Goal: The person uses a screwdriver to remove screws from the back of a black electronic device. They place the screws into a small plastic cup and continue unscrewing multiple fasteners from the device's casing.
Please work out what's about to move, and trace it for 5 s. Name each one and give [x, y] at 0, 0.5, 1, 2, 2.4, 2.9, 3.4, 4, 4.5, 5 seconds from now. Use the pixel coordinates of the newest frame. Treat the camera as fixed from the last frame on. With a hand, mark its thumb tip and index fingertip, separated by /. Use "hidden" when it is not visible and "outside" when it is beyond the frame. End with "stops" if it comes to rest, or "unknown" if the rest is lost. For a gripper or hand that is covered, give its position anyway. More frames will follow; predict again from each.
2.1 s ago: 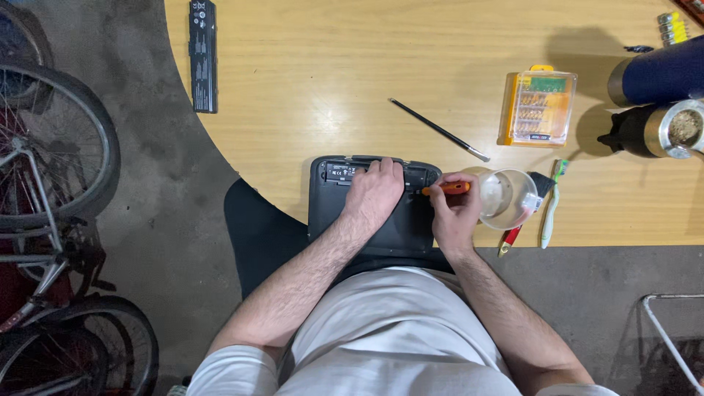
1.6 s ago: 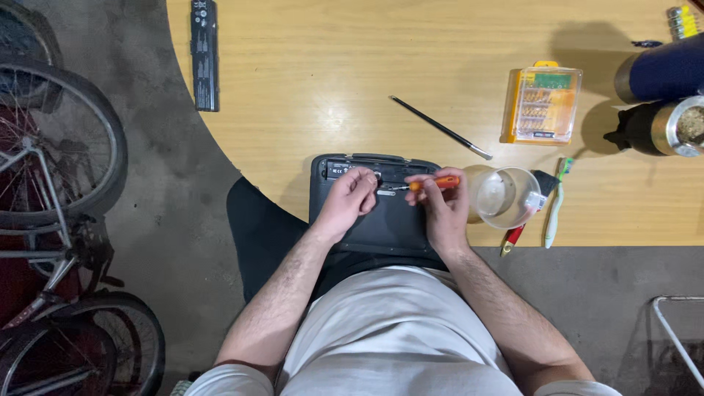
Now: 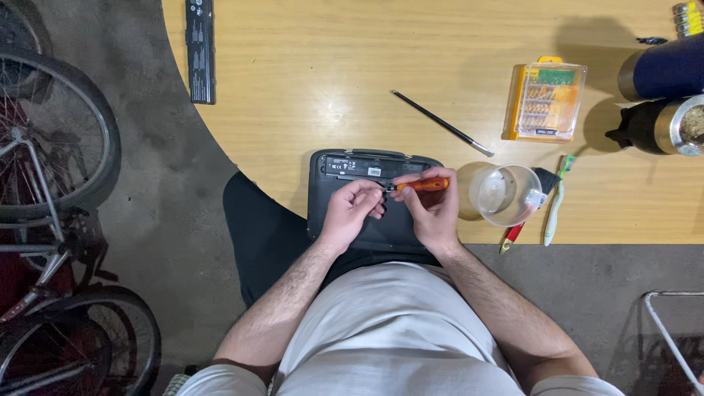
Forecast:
orange-handled screwdriver: [418, 186] [419, 188] [418, 189] [380, 167] [377, 167] [377, 167] [366, 163] hidden hidden hidden
left hand: [379, 193]/[382, 189] [373, 196]/[378, 188] [375, 197]/[381, 190] [359, 193]/[354, 179] [359, 193]/[355, 179] [359, 193]/[357, 176] [361, 191]/[359, 173] [363, 192]/[359, 176] stops
right hand: [404, 187]/[425, 177] [404, 189]/[424, 179] [403, 191]/[421, 181] [369, 168]/[377, 160] [368, 170]/[374, 162] [368, 171]/[374, 160] [362, 170]/[362, 155] [363, 162]/[364, 162] [356, 173]/[359, 169] [358, 169]/[359, 167]

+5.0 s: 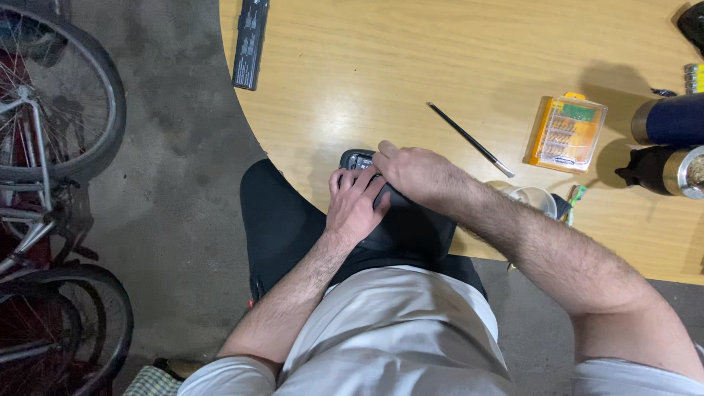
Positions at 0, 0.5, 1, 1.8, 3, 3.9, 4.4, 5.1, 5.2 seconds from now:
right hand: [388, 170]/[389, 169] [383, 167]/[394, 155] [397, 166]/[405, 165] [379, 172]/[392, 162] [387, 166]/[391, 168] [391, 172]/[395, 168] [394, 171]/[396, 164] [400, 159]/[400, 152] [402, 159]/[401, 158]

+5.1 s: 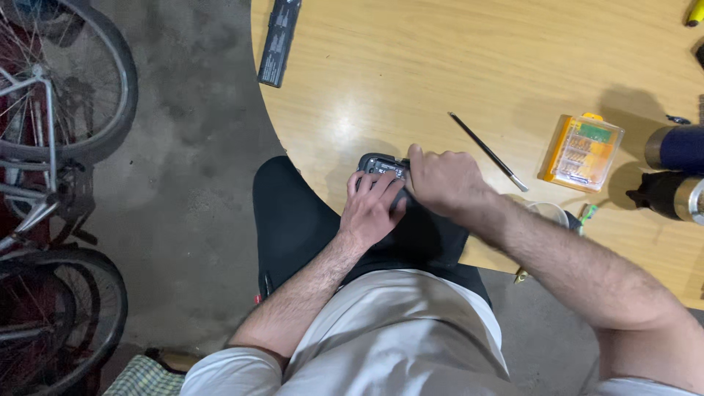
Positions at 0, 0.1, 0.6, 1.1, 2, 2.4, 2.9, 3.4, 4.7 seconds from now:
orange-handled screwdriver: hidden [409, 176] hidden hidden hidden hidden hidden hidden [444, 180]
right hand: [419, 167]/[419, 159] [421, 166]/[420, 165] [417, 170]/[428, 170] [416, 170]/[428, 170] [417, 171]/[426, 172] [410, 177]/[416, 175] [410, 170]/[425, 173] [407, 168]/[416, 170] [441, 184]/[446, 182]

